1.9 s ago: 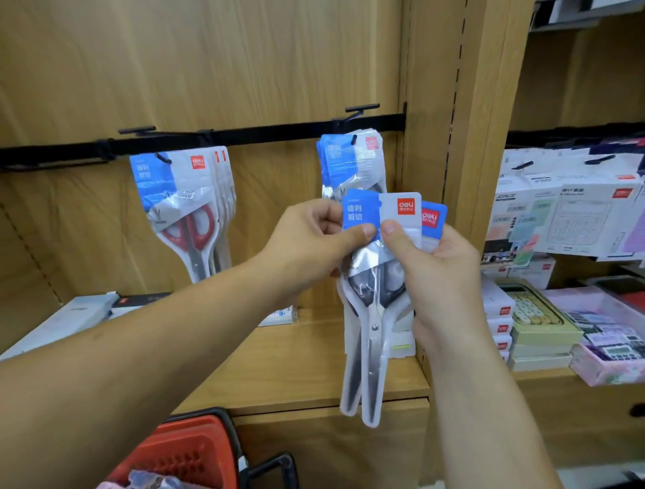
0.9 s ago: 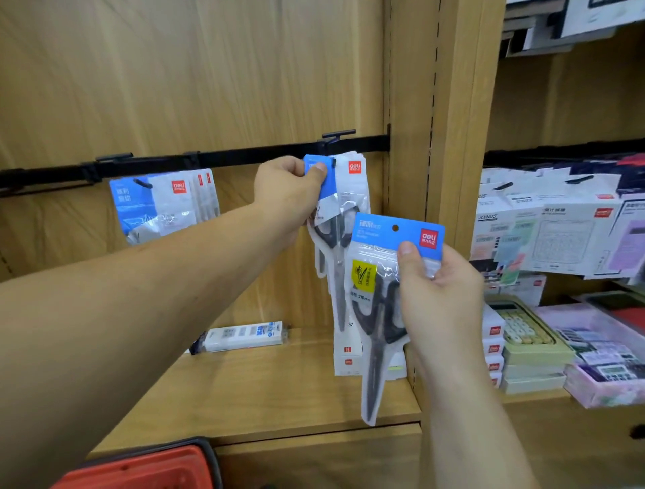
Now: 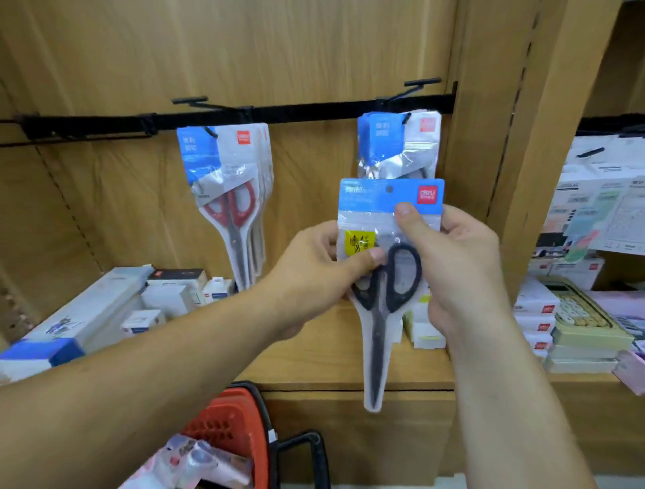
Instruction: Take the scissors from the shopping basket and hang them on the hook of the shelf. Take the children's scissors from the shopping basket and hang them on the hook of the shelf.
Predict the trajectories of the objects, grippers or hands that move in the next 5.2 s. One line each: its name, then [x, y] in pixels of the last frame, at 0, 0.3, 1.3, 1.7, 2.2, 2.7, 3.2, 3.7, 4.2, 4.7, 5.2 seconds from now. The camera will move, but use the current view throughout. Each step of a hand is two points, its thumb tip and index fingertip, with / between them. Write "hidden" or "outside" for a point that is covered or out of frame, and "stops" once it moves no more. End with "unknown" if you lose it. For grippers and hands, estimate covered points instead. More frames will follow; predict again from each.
black scissors pack with yellow sticker: [383, 285] [277, 229] [223, 222] [229, 222] [230, 208] [240, 202] stops
pink children's scissors pack: hidden hidden hidden hidden hidden hidden [161, 473] [161, 473] [157, 481] outside [128, 480]
blue children's scissors pack: hidden hidden hidden hidden hidden hidden hidden hidden [158, 478] [170, 481] [139, 475]
left hand: [377, 251]/[382, 239] [255, 203]/[262, 195] [192, 136]/[200, 141] [201, 135]/[204, 148] [211, 192]/[196, 197] [149, 462]/[150, 456] outside outside outside [110, 466]/[98, 479] [86, 438]/[92, 437]
right hand: [400, 207]/[397, 205] [283, 242]/[281, 250] [218, 234]/[217, 247] [223, 232]/[224, 248] [238, 244]/[233, 252] [170, 437]/[191, 437] outside/[180, 467] outside/[161, 461] outside/[151, 466] [150, 482]/[171, 448] [114, 468]/[142, 447]

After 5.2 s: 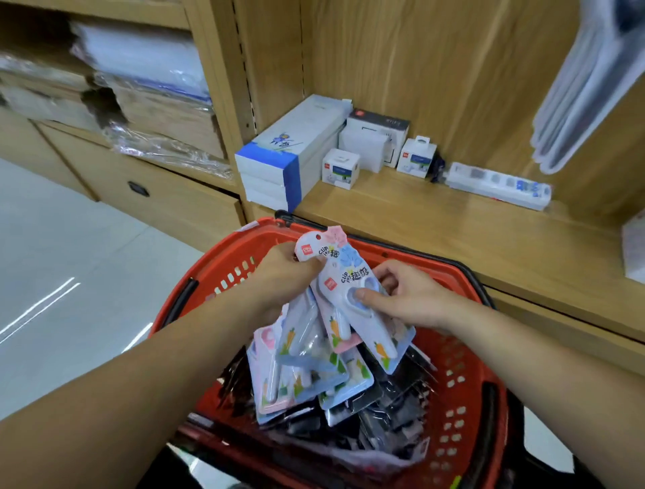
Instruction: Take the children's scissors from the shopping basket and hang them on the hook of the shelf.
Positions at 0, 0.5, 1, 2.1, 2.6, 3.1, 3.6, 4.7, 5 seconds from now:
blue children's scissors pack: [307, 318] [324, 270] [329, 219] outside outside outside outside hidden hidden
pink children's scissors pack: [336, 302] [345, 244] [357, 204] outside outside outside outside outside outside
blue children's scissors pack: [369, 308] [377, 233] [405, 205] [520, 29] [532, 7] outside outside outside outside
left hand: [326, 256]/[324, 257] [337, 204]/[342, 190] [343, 178]/[325, 150] outside outside outside outside outside outside
right hand: [352, 293]/[366, 284] [373, 196]/[383, 198] [403, 159]/[424, 150] outside outside outside outside outside outside

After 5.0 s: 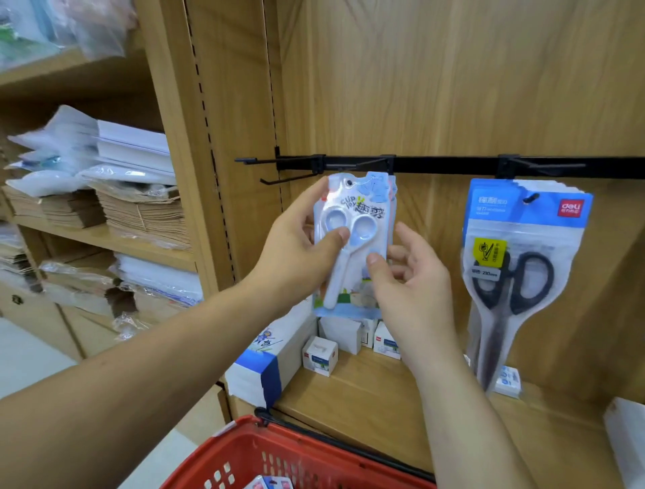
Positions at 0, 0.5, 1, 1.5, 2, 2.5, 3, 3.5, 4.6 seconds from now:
blue children's scissors pack: [351, 245] [355, 238] [366, 254] stops
pink children's scissors pack: outside outside outside outside outside outside outside outside [271, 472]
blue children's scissors pack: outside outside outside outside outside outside outside outside [341, 461]
blue children's scissors pack: outside outside outside outside outside outside outside [308, 485] [310, 374]
left hand: [341, 232]/[327, 179] [348, 223]/[339, 185] [279, 430]/[277, 401] outside outside outside outside outside [277, 451]/[275, 413]
right hand: [374, 258]/[392, 220] [366, 265]/[376, 240] [293, 387]/[294, 399] outside outside outside outside outside [314, 417]/[318, 376]

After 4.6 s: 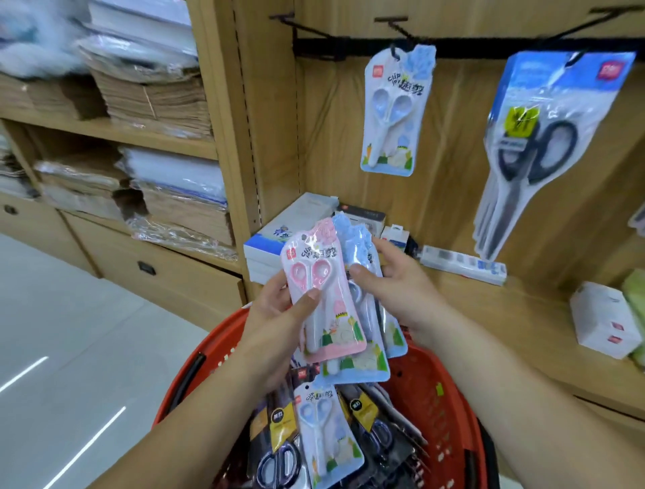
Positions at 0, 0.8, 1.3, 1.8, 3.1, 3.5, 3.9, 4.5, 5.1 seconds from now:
pink children's scissors pack: [322, 292] [407, 114] [387, 103] [395, 115] [441, 62] [441, 62] [441, 62] hidden hidden
blue children's scissors pack: [358, 323] [470, 176] [463, 168] [462, 166] [404, 118] [389, 116] [393, 115] [408, 93] hidden
blue children's scissors pack: [375, 292] [494, 112] [495, 112] [497, 111] [458, 162] [459, 155] [458, 156] [462, 144] [393, 112]
blue children's scissors pack: [348, 230] [474, 83] [474, 85] [474, 87] [460, 80] [469, 75] [465, 78] [470, 147] [439, 135]
left hand: [317, 292]/[311, 269] [397, 111]/[402, 54] [379, 97]/[364, 42] [386, 111]/[375, 57] [403, 99]/[377, 70] [391, 96]/[363, 59] [395, 96]/[380, 64] [464, 143]/[457, 101] [389, 104]/[373, 54]
right hand: [349, 267]/[350, 238] [483, 123]/[488, 103] [482, 126]/[487, 101] [481, 130]/[482, 107] [480, 127]/[476, 110] [487, 124]/[481, 111] [485, 124]/[479, 110] [515, 108]/[510, 99] [476, 132]/[481, 98]

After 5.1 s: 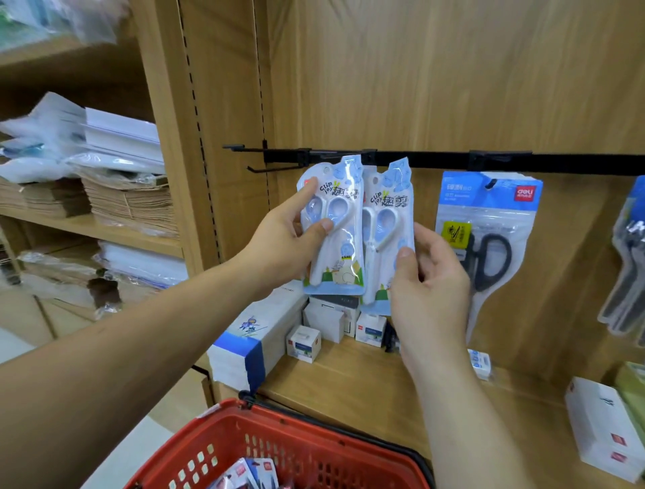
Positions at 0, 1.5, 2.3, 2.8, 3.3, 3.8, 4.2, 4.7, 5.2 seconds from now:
blue children's scissors pack: [334, 227] [369, 215] hidden hidden hidden hidden hidden hidden hidden
blue children's scissors pack: [387, 240] [333, 227] [358, 217] stops
left hand: [329, 220]/[314, 177] [336, 204]/[318, 169] [316, 297]/[304, 262] outside outside outside outside/[278, 471] [264, 475]/[265, 472] [257, 459]/[281, 458]
right hand: [408, 250]/[406, 221] [354, 256]/[354, 240] [344, 300]/[345, 285] outside outside outside outside [306, 470]/[321, 486] [257, 468]/[264, 481]

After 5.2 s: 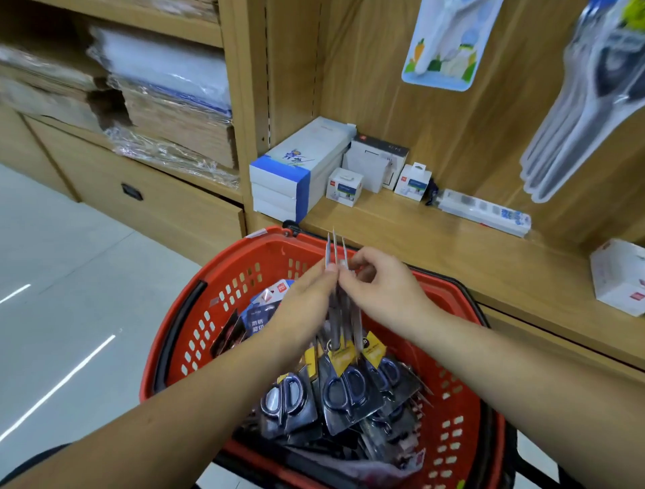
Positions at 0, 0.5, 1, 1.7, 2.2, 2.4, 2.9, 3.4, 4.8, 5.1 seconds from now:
blue children's scissors pack: [329, 292] [317, 266] [359, 202] outside outside outside outside hidden hidden hidden
blue children's scissors pack: [350, 292] [367, 261] [438, 192] [536, 57] [563, 54] [572, 37] [553, 7] outside outside hidden
blue children's scissors pack: [340, 292] [356, 256] [423, 189] [530, 63] [557, 58] [565, 42] [579, 11] [548, 29] outside outside
left hand: [333, 260]/[354, 262] [338, 247]/[339, 227] [368, 192]/[362, 165] outside outside outside [552, 2]/outside outside outside outside
right hand: [334, 266]/[342, 277] [353, 232]/[371, 209] [442, 150]/[449, 149] outside [593, 6]/outside outside outside [581, 5]/outside outside outside

